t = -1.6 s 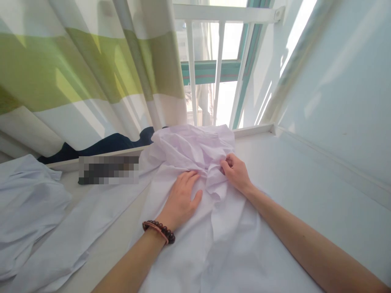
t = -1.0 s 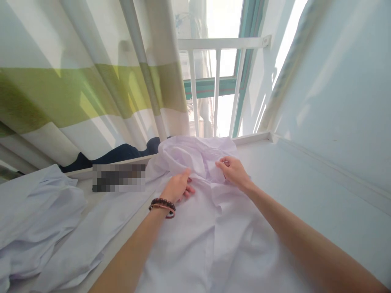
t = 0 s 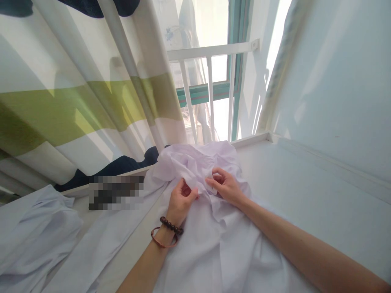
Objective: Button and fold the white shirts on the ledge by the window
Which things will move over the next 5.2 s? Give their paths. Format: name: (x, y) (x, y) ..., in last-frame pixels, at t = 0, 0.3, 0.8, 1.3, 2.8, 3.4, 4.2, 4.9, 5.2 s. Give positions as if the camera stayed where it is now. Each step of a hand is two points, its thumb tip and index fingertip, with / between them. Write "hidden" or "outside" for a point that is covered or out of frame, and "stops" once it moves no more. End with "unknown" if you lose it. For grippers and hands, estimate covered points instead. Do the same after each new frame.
left hand: (199, 187)/(196, 183) (200, 189)/(205, 190) (199, 185)/(196, 189) (180, 179)/(185, 179) (202, 188)/(200, 186) (200, 189)/(200, 189) (199, 186)/(198, 190) (198, 185)/(196, 195) (199, 184)/(194, 196)
right hand: (206, 179)/(213, 178) (208, 183)/(213, 184) (209, 174)/(213, 177) (221, 163)/(225, 170) (200, 184)/(208, 181) (202, 186)/(206, 186) (197, 190)/(205, 193) stops

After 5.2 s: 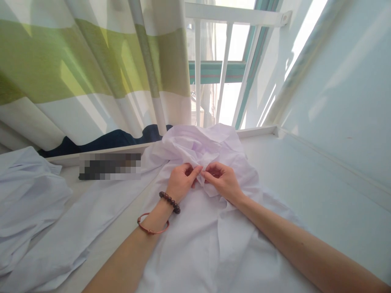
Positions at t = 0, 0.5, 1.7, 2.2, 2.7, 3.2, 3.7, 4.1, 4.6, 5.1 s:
left hand: (203, 167)/(195, 178) (204, 174)/(201, 175) (202, 170)/(199, 175) (201, 170)/(199, 174) (201, 172)/(200, 175) stops

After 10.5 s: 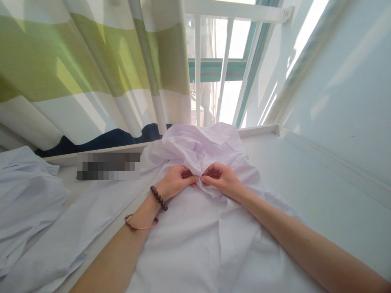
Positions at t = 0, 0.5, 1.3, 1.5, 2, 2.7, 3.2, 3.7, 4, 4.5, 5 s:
left hand: (203, 180)/(201, 176) (202, 178)/(202, 176) (201, 181)/(200, 179) (201, 182)/(200, 180) (202, 183)/(202, 180) (200, 187)/(200, 185) (202, 183)/(202, 181) (201, 177)/(199, 184) (200, 177)/(198, 185) (202, 180)/(201, 175) (186, 155)/(184, 150)
right hand: (201, 179)/(203, 177) (202, 179)/(204, 177) (201, 181)/(204, 178) (201, 181)/(204, 180) (202, 182)/(204, 180) (202, 187)/(203, 188) (203, 181)/(203, 184) (205, 177)/(205, 182) (204, 177)/(204, 181) (204, 172)/(205, 178) (216, 153)/(217, 160)

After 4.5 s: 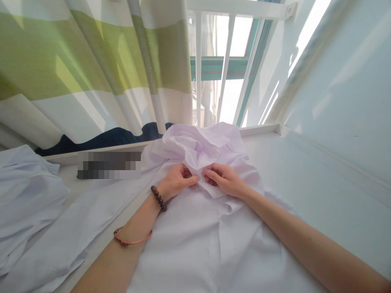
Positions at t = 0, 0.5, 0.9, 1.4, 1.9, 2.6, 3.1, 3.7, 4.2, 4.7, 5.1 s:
left hand: (203, 179)/(202, 174) (186, 154)/(184, 150) (202, 174)/(199, 162) (182, 153)/(179, 156) (195, 172)/(200, 175) (201, 173)/(197, 164) (183, 155)/(182, 156) (195, 165)/(190, 170) (202, 172)/(194, 178) (196, 164)/(192, 160) (205, 173)/(202, 167)
right hand: (204, 171)/(205, 177) (217, 152)/(217, 159) (212, 160)/(217, 163) (217, 157)/(215, 159) (206, 174)/(209, 177) (205, 175)/(201, 172) (219, 156)/(222, 160) (213, 163)/(215, 159) (204, 172)/(207, 176) (207, 164)/(210, 166) (205, 168)/(206, 171)

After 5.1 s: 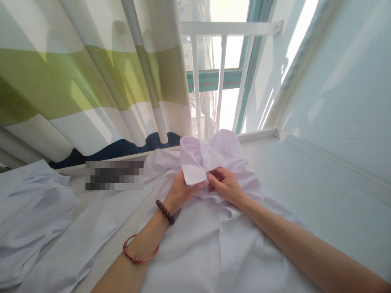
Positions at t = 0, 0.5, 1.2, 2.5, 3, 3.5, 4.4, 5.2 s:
white button-up shirt: (208, 215) (207, 215) (207, 211) (207, 207) (206, 211) (206, 211) (205, 212) (202, 216)
left hand: (205, 181)/(202, 175) (198, 171)/(191, 188) (193, 157)/(190, 170) (196, 159)/(196, 158) (202, 160)/(198, 164) (199, 165)/(195, 161) (191, 164)/(195, 166) (191, 167)/(193, 166)
right hand: (204, 175)/(205, 178) (201, 181)/(205, 185) (194, 164)/(199, 172) (197, 157)/(199, 163) (196, 153)/(209, 158) (196, 164)/(203, 166) (194, 158)/(195, 163) (195, 159)/(190, 164)

